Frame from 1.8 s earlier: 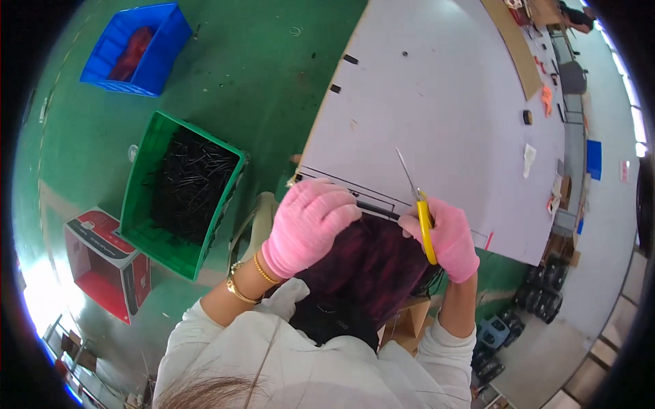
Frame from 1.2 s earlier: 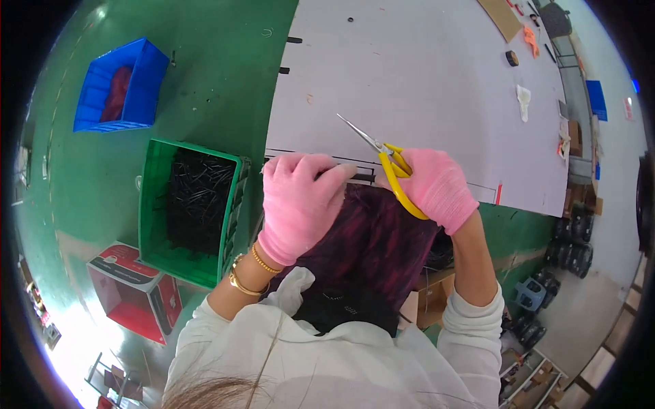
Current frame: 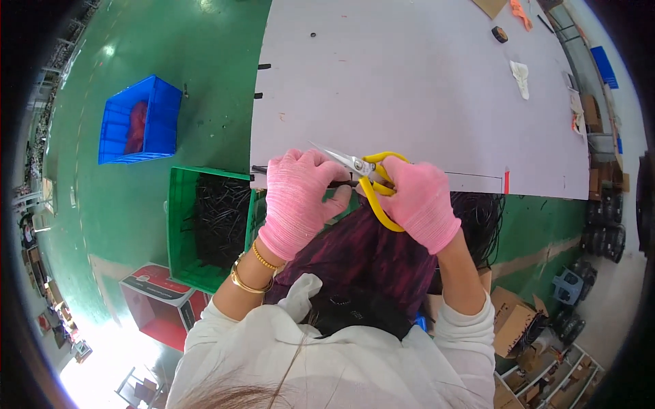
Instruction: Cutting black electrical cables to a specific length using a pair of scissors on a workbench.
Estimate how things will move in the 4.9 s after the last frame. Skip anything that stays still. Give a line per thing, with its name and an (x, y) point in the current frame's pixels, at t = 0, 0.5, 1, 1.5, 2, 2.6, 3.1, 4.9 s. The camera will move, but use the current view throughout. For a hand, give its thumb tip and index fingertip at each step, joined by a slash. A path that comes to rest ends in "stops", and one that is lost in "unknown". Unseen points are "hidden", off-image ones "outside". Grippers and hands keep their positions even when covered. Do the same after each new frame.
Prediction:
yellow-handled scissors: (366, 172) (365, 260) (359, 257) (361, 258) (363, 268) (409, 238) (349, 188) (551, 284)
long black cable bundle: (346, 184) (389, 204) (389, 210) (388, 212) (411, 219) (388, 233) (314, 188) (393, 214)
left hand: (339, 187)/(338, 178) (342, 207)/(339, 202) (344, 217)/(340, 211) (337, 218)/(339, 205) (348, 236)/(387, 223) (327, 248)/(366, 232) (276, 232)/(279, 220) (293, 187)/(302, 183)
right hand: (371, 186)/(393, 180) (353, 262)/(353, 269) (358, 248)/(349, 270) (347, 259)/(346, 268) (339, 278)/(349, 282) (391, 238)/(401, 226) (353, 204)/(360, 192) (548, 282)/(545, 284)

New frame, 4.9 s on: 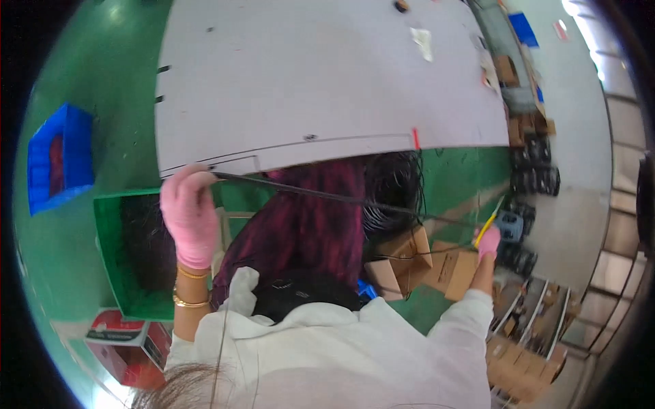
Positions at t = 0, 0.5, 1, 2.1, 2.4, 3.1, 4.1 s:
yellow-handled scissors: (487, 225) (631, 154) (472, 191) (318, 160) (321, 157) (292, 154) (259, 146)
long black cable bundle: (307, 191) (383, 119) (256, 161) (271, 165) (273, 163) (255, 165) (256, 165)
left hand: (202, 185)/(208, 177) (200, 169)/(201, 167) (206, 177)/(210, 170) (234, 193)/(238, 169) (236, 194)/(237, 165) (227, 191)/(233, 170) (248, 177)/(247, 162)
right hand: (483, 223)/(481, 226) (628, 158)/(633, 152) (460, 199)/(463, 196) (302, 169)/(300, 158) (307, 166)/(305, 156) (280, 167)/(298, 155) (276, 159)/(287, 145)

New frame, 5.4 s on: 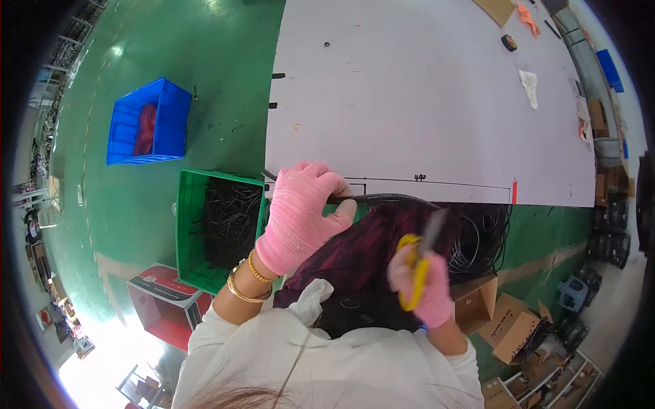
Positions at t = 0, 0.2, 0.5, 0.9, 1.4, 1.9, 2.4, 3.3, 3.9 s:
yellow-handled scissors: (420, 258) (378, 267) (368, 264) (366, 264) (368, 271) (442, 271) (401, 212) (351, 185) (349, 184)
long black cable bundle: (384, 197) (388, 204) (392, 212) (391, 215) (418, 220) (410, 232) (354, 202) hidden hidden
short black cable pieces: hidden hidden hidden hidden hidden (353, 235) (171, 258) hidden hidden
left hand: (340, 203)/(340, 196) (340, 211)/(340, 206) (342, 222)/(342, 216) (343, 227)/(343, 220) (349, 239)/(391, 221) (344, 249)/(384, 233) (209, 223)/(211, 210) (337, 217)/(336, 206) (337, 218)/(335, 204)
right hand: (401, 258)/(405, 260) (366, 271)/(364, 273) (350, 275)/(357, 278) (357, 261)/(348, 273) (345, 285)/(355, 287) (397, 264)/(410, 256) (380, 218)/(403, 213) (354, 206)/(357, 189) (350, 204)/(357, 188)

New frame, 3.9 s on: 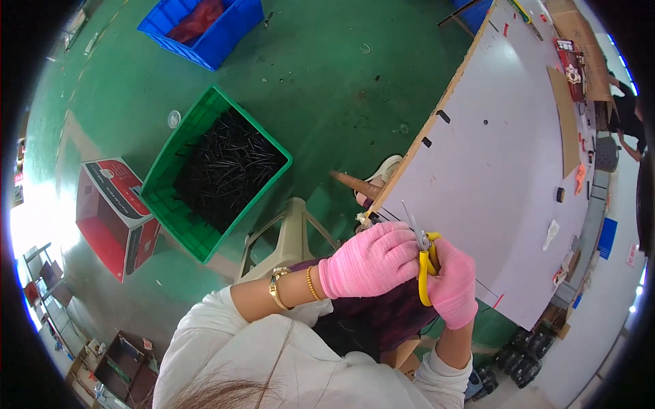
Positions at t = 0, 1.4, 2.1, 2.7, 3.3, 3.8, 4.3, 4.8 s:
yellow-handled scissors: (424, 245) (442, 236) (437, 233) (466, 292) (381, 296) (378, 296) (383, 308) (442, 333)
long black cable bundle: hidden (420, 253) (419, 252) (435, 265) (446, 285) (448, 287) (465, 302) (461, 308)
left hand: (401, 270)/(410, 260) (397, 253)/(413, 251) (417, 258)/(426, 249) (415, 256)/(421, 250) (418, 276)/(421, 271) (421, 279)/(423, 275) (431, 297)/(452, 291) (433, 309)/(446, 296)
right hand: (415, 262)/(427, 252) (437, 257)/(453, 260) (438, 256)/(447, 254) (450, 285)/(455, 284) (383, 295)/(374, 299) (359, 300)/(361, 303) (361, 311)/(367, 315) (427, 315)/(437, 315)

